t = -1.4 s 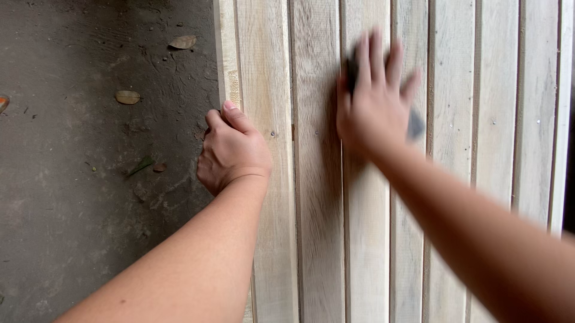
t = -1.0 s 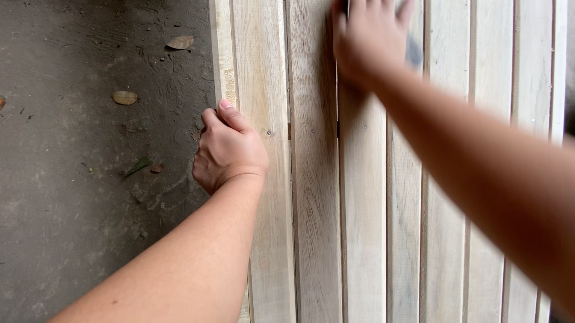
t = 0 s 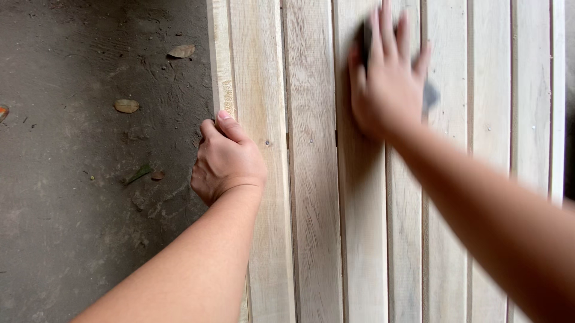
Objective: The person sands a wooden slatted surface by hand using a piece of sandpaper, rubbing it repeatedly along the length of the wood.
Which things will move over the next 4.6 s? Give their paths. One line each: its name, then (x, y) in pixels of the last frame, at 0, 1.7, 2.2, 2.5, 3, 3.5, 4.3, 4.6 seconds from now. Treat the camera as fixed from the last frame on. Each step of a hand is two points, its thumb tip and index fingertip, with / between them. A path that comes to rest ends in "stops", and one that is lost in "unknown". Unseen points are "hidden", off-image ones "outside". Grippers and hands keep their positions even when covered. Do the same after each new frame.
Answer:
gray sandpaper sheet: (395, 72) (357, 8) (328, 154) (329, 180) (332, 235) (347, 16) (322, 28) (318, 65)
right hand: (362, 69)/(379, 15) (284, 16)/outside (290, 160)/(289, 110) unknown

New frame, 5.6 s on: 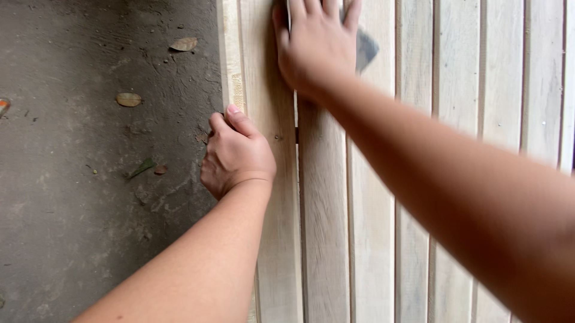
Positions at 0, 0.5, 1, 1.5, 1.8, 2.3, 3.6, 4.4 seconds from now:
gray sandpaper sheet: (331, 34) (322, 148) (334, 153) (334, 153) (343, 160) (344, 142) (328, 79) (308, 106)
left hand: (233, 108)/(231, 127) (231, 104)/(230, 124) (230, 108)/(232, 133) (249, 115)/(230, 85) (324, 190)/(340, 136) (344, 180)/(332, 127) (353, 91)/(355, 35) (333, 124)/(329, 69)
right hand: (281, 39)/outside (331, 149)/(338, 100) (451, 30)/(491, 3) (426, 40)/(448, 4) (430, 37)/(449, 3) (433, 38)/(441, 4) (399, 40)/outside (399, 44)/outside

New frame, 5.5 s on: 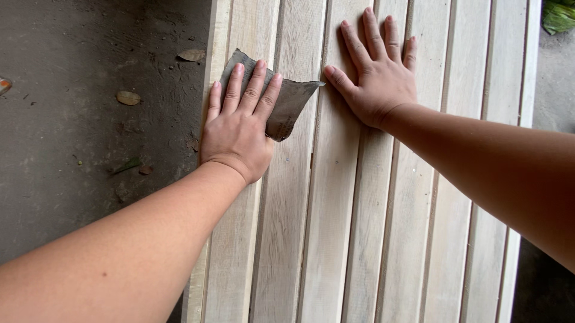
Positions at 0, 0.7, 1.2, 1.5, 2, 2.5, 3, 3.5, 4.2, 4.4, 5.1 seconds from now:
gray sandpaper sheet: (267, 96) (246, 121) (245, 157) (232, 152) (228, 157) (246, 55) (208, 195) (224, 114) (232, 188) (233, 132) (231, 217)
left hand: (260, 133)/(279, 72) (276, 137)/(273, 85) (260, 186)/(263, 124) (278, 148)/(252, 97) (276, 164)/(262, 109) (292, 47)/(274, 6) (252, 195)/(226, 149) (266, 94)/(240, 49) (280, 191)/(266, 140) (280, 121)/(265, 75) (281, 220)/(275, 167)
right hand: (328, 71)/(345, 23) (330, 65)/(344, 21) (334, 64)/(347, 20) (335, 63)/(349, 21) (335, 63)/(348, 20) (337, 63)/(350, 21) (337, 61)/(349, 20) (345, 55)/(355, 16) (342, 42)/(377, 9) stops

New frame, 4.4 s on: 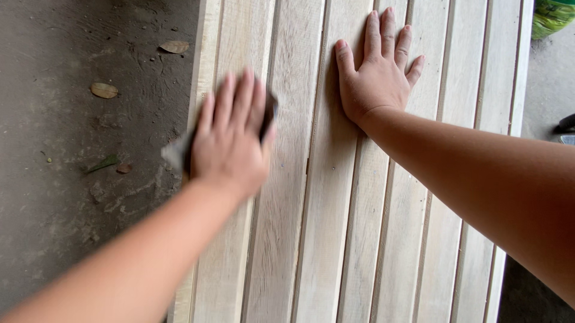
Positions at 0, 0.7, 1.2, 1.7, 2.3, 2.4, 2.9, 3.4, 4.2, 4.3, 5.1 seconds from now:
gray sandpaper sheet: (223, 136) (220, 230) (239, 86) (236, 112) (204, 196) (209, 177) (217, 94) (200, 82) (182, 101) stops
left hand: (274, 126)/(259, 77) (274, 232)/(270, 176) (289, 85)/(273, 39) (285, 99)/(269, 53) (255, 202)/(248, 150) (259, 178)/(252, 128) (268, 101)/(260, 52) (214, 80)/(188, 56) (203, 90)/(230, 108) (199, 88)/(225, 105) (193, 84)/(220, 105)

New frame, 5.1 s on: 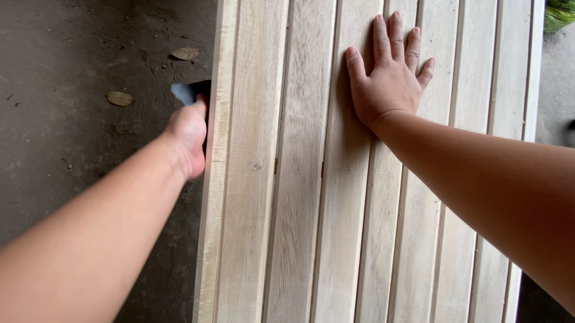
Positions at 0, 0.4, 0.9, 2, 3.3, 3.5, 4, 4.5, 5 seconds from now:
gray sandpaper sheet: (198, 108) (198, 113) (191, 201) (195, 108) (193, 102) (197, 53) (208, 178) (222, 44) (226, 119)
left hand: (209, 94)/(234, 113) (201, 86)/(224, 103) (209, 178)/(232, 192) (209, 100)/(239, 120) (201, 94)/(222, 115) (206, 45)/(223, 70) (224, 167)/(222, 203) (241, 54)/(208, 12) (246, 123)/(213, 83)

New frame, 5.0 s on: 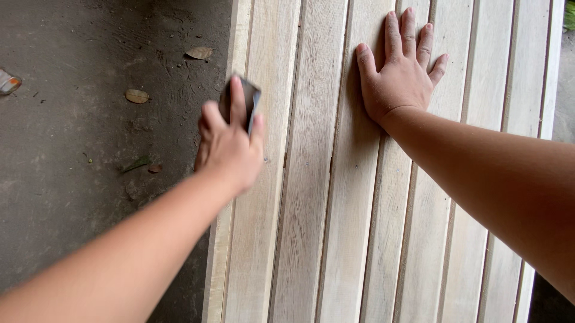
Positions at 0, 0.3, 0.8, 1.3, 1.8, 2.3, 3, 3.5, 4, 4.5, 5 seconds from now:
gray sandpaper sheet: (239, 112) (235, 43) (228, 164) (238, 43) (237, 130) (237, 130) (235, 126) (235, 125) (234, 126) (266, 147) (291, 159)
left hand: (257, 116)/(227, 77) (257, 47)/(220, 9) (250, 154)/(207, 132) (262, 44)/(221, 9) (261, 139)/(225, 102) (260, 138)/(224, 99) (258, 132)/(223, 95) (257, 130)/(223, 94) (257, 132)/(223, 94) (289, 148)/(253, 112) (305, 150)/(290, 139)
right hand: (361, 48)/(392, 13) (359, 48)/(391, 13) (362, 48)/(393, 12) (359, 48)/(392, 13) (359, 50)/(391, 13) (362, 51)/(389, 16) (326, 154)/(358, 116) (326, 153)/(357, 115) (324, 152)/(355, 115) (352, 156)/(377, 124) (367, 165)/(400, 146)

